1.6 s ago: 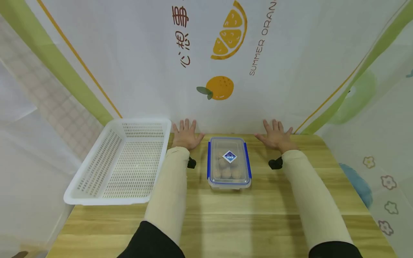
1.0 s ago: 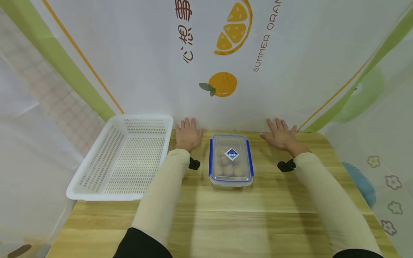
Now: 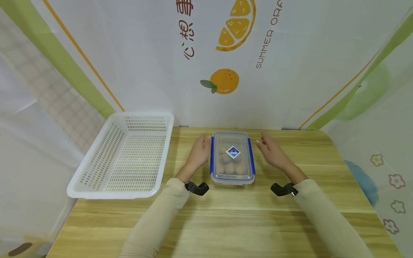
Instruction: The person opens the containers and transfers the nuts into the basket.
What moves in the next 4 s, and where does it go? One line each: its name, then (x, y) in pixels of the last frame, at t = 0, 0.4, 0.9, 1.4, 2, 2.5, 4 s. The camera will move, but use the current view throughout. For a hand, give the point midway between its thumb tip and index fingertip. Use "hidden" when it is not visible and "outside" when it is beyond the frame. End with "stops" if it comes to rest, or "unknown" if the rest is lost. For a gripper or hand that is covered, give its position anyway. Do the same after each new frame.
left hand: (204, 134) (207, 141) (209, 145) stops
right hand: (257, 136) (253, 143) (248, 147) (248, 148) (249, 148) (248, 148) (251, 150)

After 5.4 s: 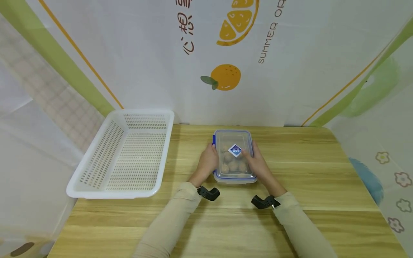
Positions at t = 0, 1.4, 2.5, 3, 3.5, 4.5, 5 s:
clear plastic lid with blue seal: (234, 153) (234, 153) (234, 153) (235, 153) (235, 153) (239, 143) (243, 132)
left hand: (212, 146) (207, 145) (211, 144) (214, 151) (215, 151) (213, 132) (213, 129)

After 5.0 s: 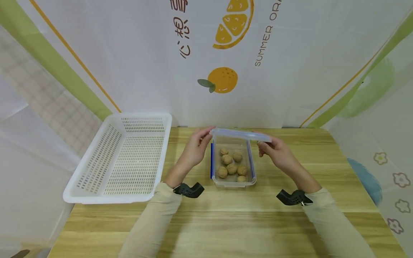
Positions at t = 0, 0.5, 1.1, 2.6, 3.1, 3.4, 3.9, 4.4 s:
clear plastic lid with blue seal: (241, 135) (239, 131) (250, 141) (298, 172) (296, 174) stops
left hand: (210, 132) (214, 133) (226, 134) (277, 169) unknown
right hand: (253, 142) (256, 135) (267, 135) (315, 167) (314, 169) (314, 170) (313, 169) (308, 161)

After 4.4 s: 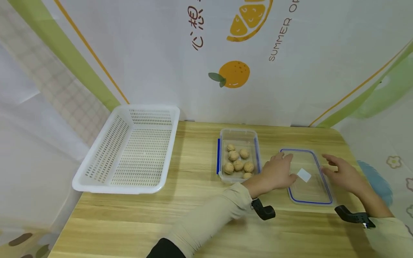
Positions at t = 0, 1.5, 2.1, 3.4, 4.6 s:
left hand: (292, 164) (217, 143) (218, 150) stops
right hand: (318, 161) (285, 146) (270, 140) (231, 137) (224, 146)

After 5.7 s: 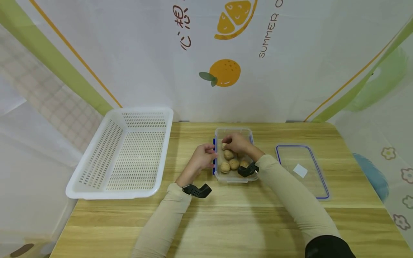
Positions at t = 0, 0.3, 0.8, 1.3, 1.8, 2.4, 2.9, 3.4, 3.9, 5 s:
walnut: (225, 146) (225, 146) (225, 146) (226, 144) (223, 138) (214, 131) (204, 126) (180, 120) (153, 118) (128, 140)
left hand: (214, 151) (214, 150) (214, 150) (211, 148) (186, 152) (123, 157) (79, 163) (72, 169) (71, 174) (71, 174)
right hand: (220, 145) (220, 145) (220, 145) (222, 142) (218, 137) (209, 130) (198, 125) (175, 118) (148, 116) (123, 139)

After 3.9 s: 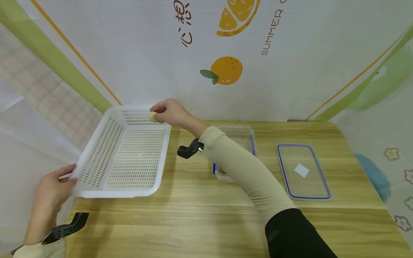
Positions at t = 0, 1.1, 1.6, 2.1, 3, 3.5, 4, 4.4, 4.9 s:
walnut: (153, 116) (128, 138) (130, 147) hidden hidden hidden (145, 156) stops
right hand: (148, 114) (123, 137) (127, 147) unknown

